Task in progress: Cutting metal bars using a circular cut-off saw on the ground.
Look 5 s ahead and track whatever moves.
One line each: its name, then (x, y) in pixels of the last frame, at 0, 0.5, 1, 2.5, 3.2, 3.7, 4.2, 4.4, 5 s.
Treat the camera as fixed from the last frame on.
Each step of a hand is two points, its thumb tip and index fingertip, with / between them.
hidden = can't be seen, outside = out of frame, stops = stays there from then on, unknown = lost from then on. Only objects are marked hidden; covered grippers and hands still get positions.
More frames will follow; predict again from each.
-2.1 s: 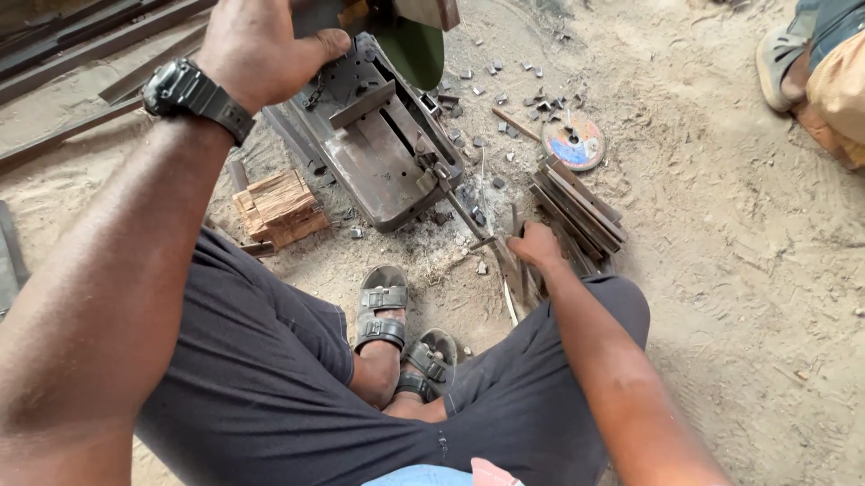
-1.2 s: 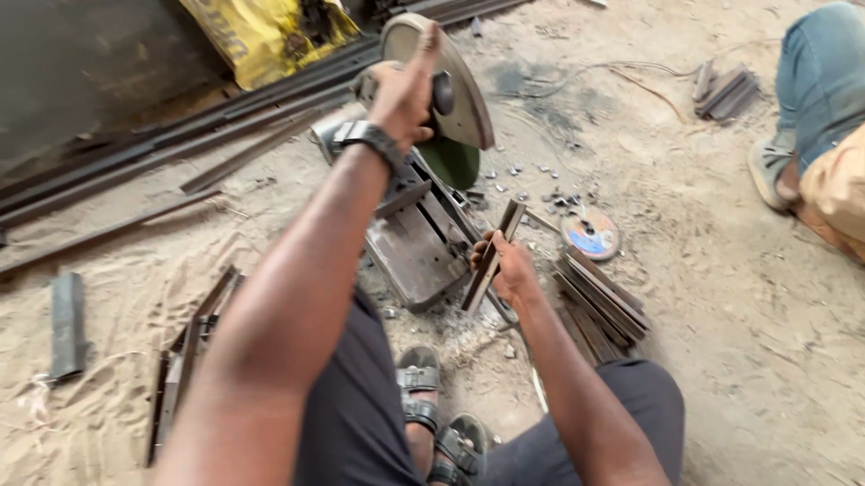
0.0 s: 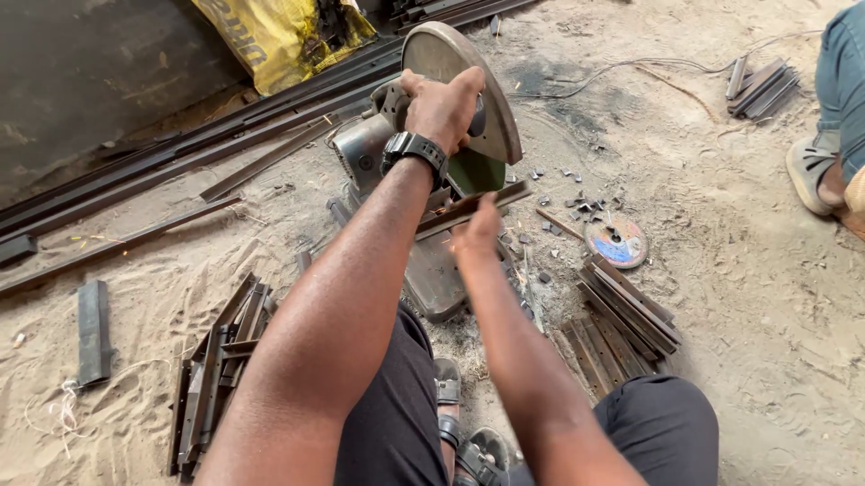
circular cut-off saw: (412, 124) (408, 138) (408, 138) (384, 128) (378, 137) (386, 149) (386, 156) (387, 159) (386, 168)
short steel angle bar: (473, 211) (513, 273) (498, 283) (423, 231) (428, 228) (431, 227) (433, 233) (431, 231) (423, 233)
left hand: (474, 78)/(400, 76) (495, 104)/(493, 58) (495, 292)/(484, 273) (416, 238)/(410, 250) (423, 225)/(429, 228) (426, 229)/(427, 239) stops
right hand: (484, 196)/(476, 192) (507, 286)/(504, 268) (512, 292)/(507, 283) (410, 112)/(424, 114) (414, 122)/(430, 123) (440, 165)/(452, 165) (439, 185)/(447, 178) (443, 194)/(449, 180) (454, 211)/(452, 199)

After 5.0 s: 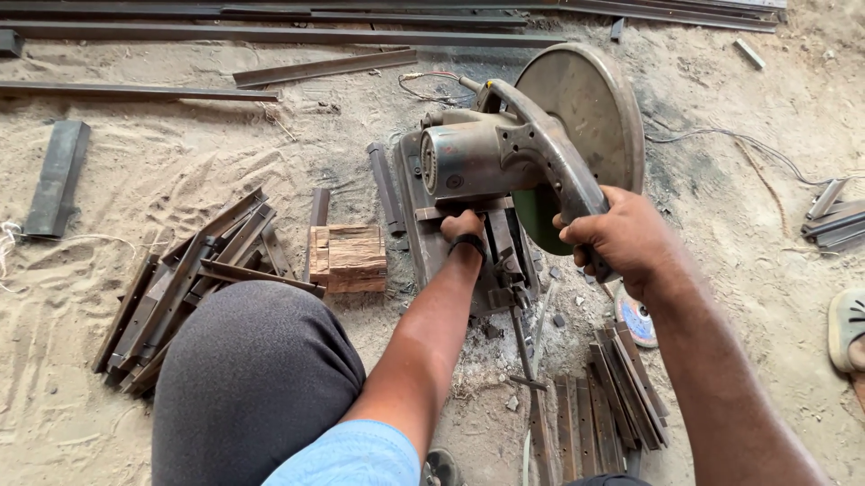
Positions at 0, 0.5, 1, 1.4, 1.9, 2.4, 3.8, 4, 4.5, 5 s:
left hand: (474, 213)/(471, 218) (475, 212)/(472, 219) (474, 212)/(470, 221) (473, 211)/(470, 219) (475, 207)/(470, 218) (478, 205)/(477, 213) (485, 213)/(459, 228) (483, 213)/(458, 227) (478, 241)/(451, 251) (466, 258)/(442, 264)
right hand: (565, 235)/(565, 218) (563, 249)/(562, 234) (562, 252)/(560, 237) (561, 253)/(558, 239) (558, 257)/(556, 240) (560, 253)/(558, 236) (559, 253)/(558, 245) (558, 256)/(558, 250) (559, 262)/(558, 254) (558, 264)/(563, 257)

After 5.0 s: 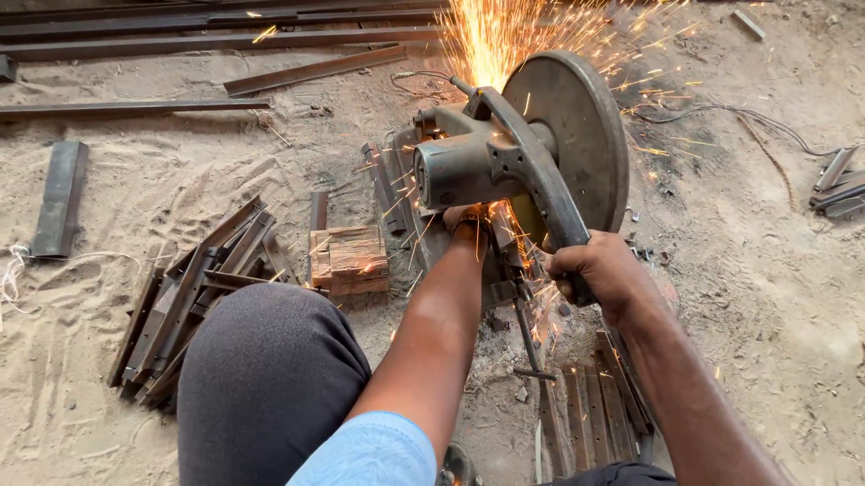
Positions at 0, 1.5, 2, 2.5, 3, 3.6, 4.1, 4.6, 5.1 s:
circular cut-off saw: (508, 165) (522, 133) (525, 131) (515, 131) (507, 150) (502, 162) (501, 171) stops
short steel angle bar: (464, 208) (461, 222) (440, 231) (456, 219) (457, 212) stops
left hand: (463, 258)/(439, 265) (454, 224)/(459, 229) (455, 234)/(445, 234) (462, 220)/(461, 214) (466, 219)/(463, 214) (462, 222)/(459, 219) (467, 225)/(463, 214) (472, 230)/(465, 217) (474, 232)/(465, 217)
right hand: (551, 266)/(556, 258) (552, 111)/(569, 109) (544, 101)/(555, 117) (541, 107)/(561, 110) (547, 183)/(549, 159) (545, 232)/(553, 186) (542, 242)/(547, 196) (546, 250)/(551, 204) (551, 266)/(547, 259)

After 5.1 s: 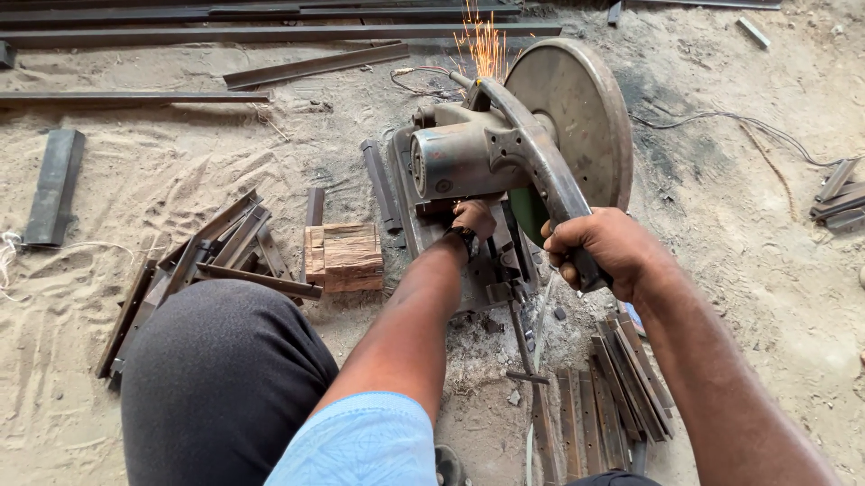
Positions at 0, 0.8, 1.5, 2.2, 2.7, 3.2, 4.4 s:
circular cut-off saw: (508, 153) (505, 155) (506, 156) (503, 157) (501, 160) (499, 160) (522, 80)
left hand: (478, 224)/(470, 209) (478, 227)/(476, 224) (477, 229)/(474, 221) (478, 238)/(473, 223) (474, 221)/(473, 218) (477, 245)/(479, 219) (471, 215)/(466, 209)
right hand: (552, 243)/(548, 238) (550, 252)/(547, 242) (550, 255)/(554, 255) (547, 256)/(549, 255) (544, 262)/(545, 258) (540, 265)/(543, 263) (638, 3)/(629, 19)

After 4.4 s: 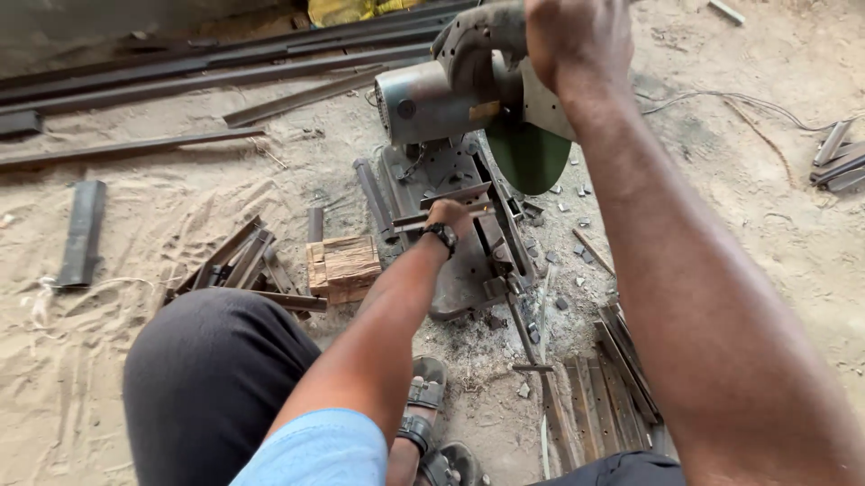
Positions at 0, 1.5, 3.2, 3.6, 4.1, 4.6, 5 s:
circular cut-off saw: (476, 84) (505, 127) stops
right hand: outside/(552, 14) (617, 330)/(626, 330) (635, 334)/(648, 336) (637, 344)/(670, 339) (620, 348)/(643, 344) (647, 342)/(667, 324) (616, 346)/(623, 328)

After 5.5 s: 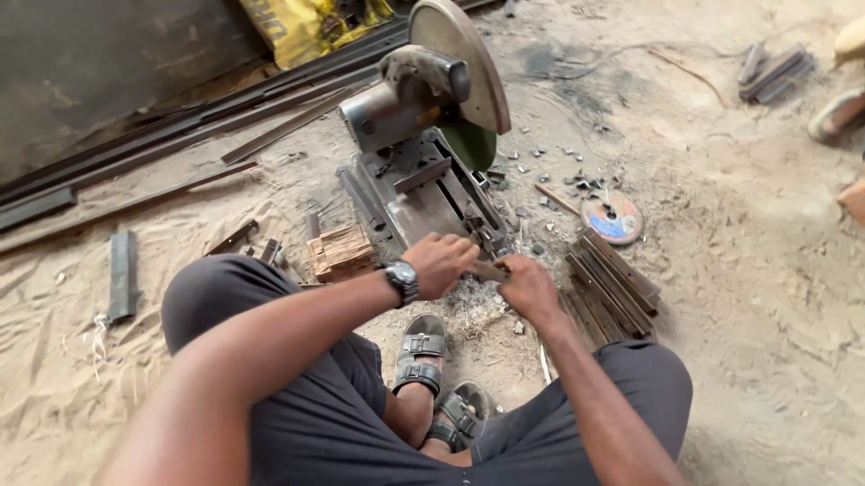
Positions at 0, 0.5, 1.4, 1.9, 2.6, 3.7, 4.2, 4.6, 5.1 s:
circular cut-off saw: (416, 103) (416, 103) (396, 83) (396, 78) (398, 99) (401, 116) (399, 118) (402, 121) (405, 124)
short steel angle bar: (478, 267) (449, 226) (428, 194) (417, 200) (427, 194) (425, 197) (429, 201) (426, 207) (424, 207)
left hand: (455, 275)/(470, 247) (424, 233)/(423, 228) (418, 205)/(401, 183) (405, 215)/(391, 207) (408, 204)/(398, 205) (404, 202)/(398, 202) (405, 204)/(405, 207) stops
right hand: (503, 282)/(501, 270) (498, 219)/(525, 177) (429, 88)/(445, 79) (426, 86)/(440, 86) (442, 126)/(451, 123) (459, 169)/(460, 160) (457, 173)/(456, 163) (459, 177)/(458, 166) (462, 177)/(464, 169)

